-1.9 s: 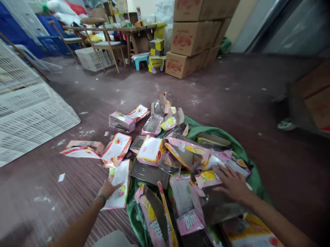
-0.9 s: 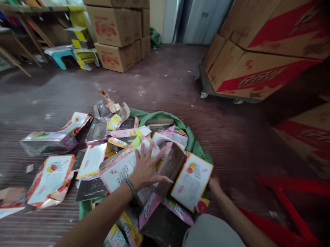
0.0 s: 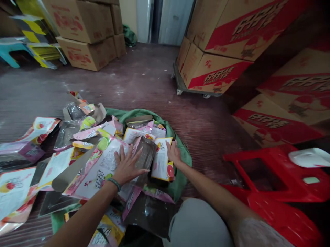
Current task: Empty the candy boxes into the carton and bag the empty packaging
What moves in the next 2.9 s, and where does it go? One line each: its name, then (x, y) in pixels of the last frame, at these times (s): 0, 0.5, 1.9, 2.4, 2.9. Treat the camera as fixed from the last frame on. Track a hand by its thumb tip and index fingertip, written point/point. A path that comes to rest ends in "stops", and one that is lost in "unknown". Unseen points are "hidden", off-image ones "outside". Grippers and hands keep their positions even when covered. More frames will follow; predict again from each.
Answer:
green woven sack: (155, 134) (155, 134) (155, 134) (170, 164) (181, 164)
flattened pink and lime candy box: (101, 168) hidden (91, 173) (93, 170) (81, 173)
yellow grapefruit candy box: (163, 159) (145, 145) (153, 144) (153, 144) hidden
opened candy box with clear window: (143, 156) hidden (135, 146) (139, 154) (132, 156)
pink and yellow candy box: hidden hidden (166, 135) (166, 135) (141, 121)
right hand: (164, 143)/(165, 142) (149, 122)/(146, 122) (137, 168)/(135, 166) (182, 161)/(185, 165) (214, 147)/(212, 146)

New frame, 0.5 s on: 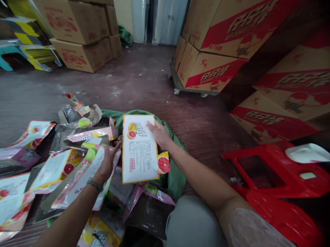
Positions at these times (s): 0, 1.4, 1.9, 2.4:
green woven sack: (165, 148) (165, 148) (167, 166) (176, 168)
flattened pink and lime candy box: hidden (85, 179) (89, 176) (76, 180)
yellow grapefruit candy box: (140, 148) (150, 146) (150, 146) hidden
opened candy box with clear window: hidden (131, 149) (136, 157) (129, 159)
pink and yellow candy box: hidden (162, 137) (162, 137) (136, 124)
right hand: (144, 124)/(142, 124) (134, 172)/(132, 169) (181, 161)/(183, 166) (209, 147)/(207, 147)

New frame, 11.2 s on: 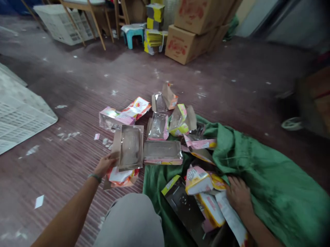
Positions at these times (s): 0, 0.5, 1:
green woven sack: (247, 178) (263, 186) (285, 196)
flattened orange and white candy box: (123, 175) (163, 188) (235, 211)

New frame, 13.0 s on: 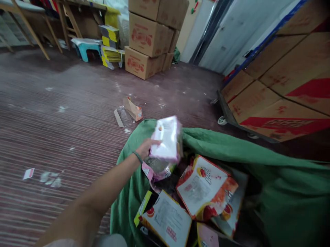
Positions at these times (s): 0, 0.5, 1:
green woven sack: hidden (204, 158) (192, 157)
pink candy box with clear window: (167, 139) (188, 181) (180, 165)
left hand: (160, 142)/(159, 140) (176, 184)/(172, 183) (165, 168)/(161, 158)

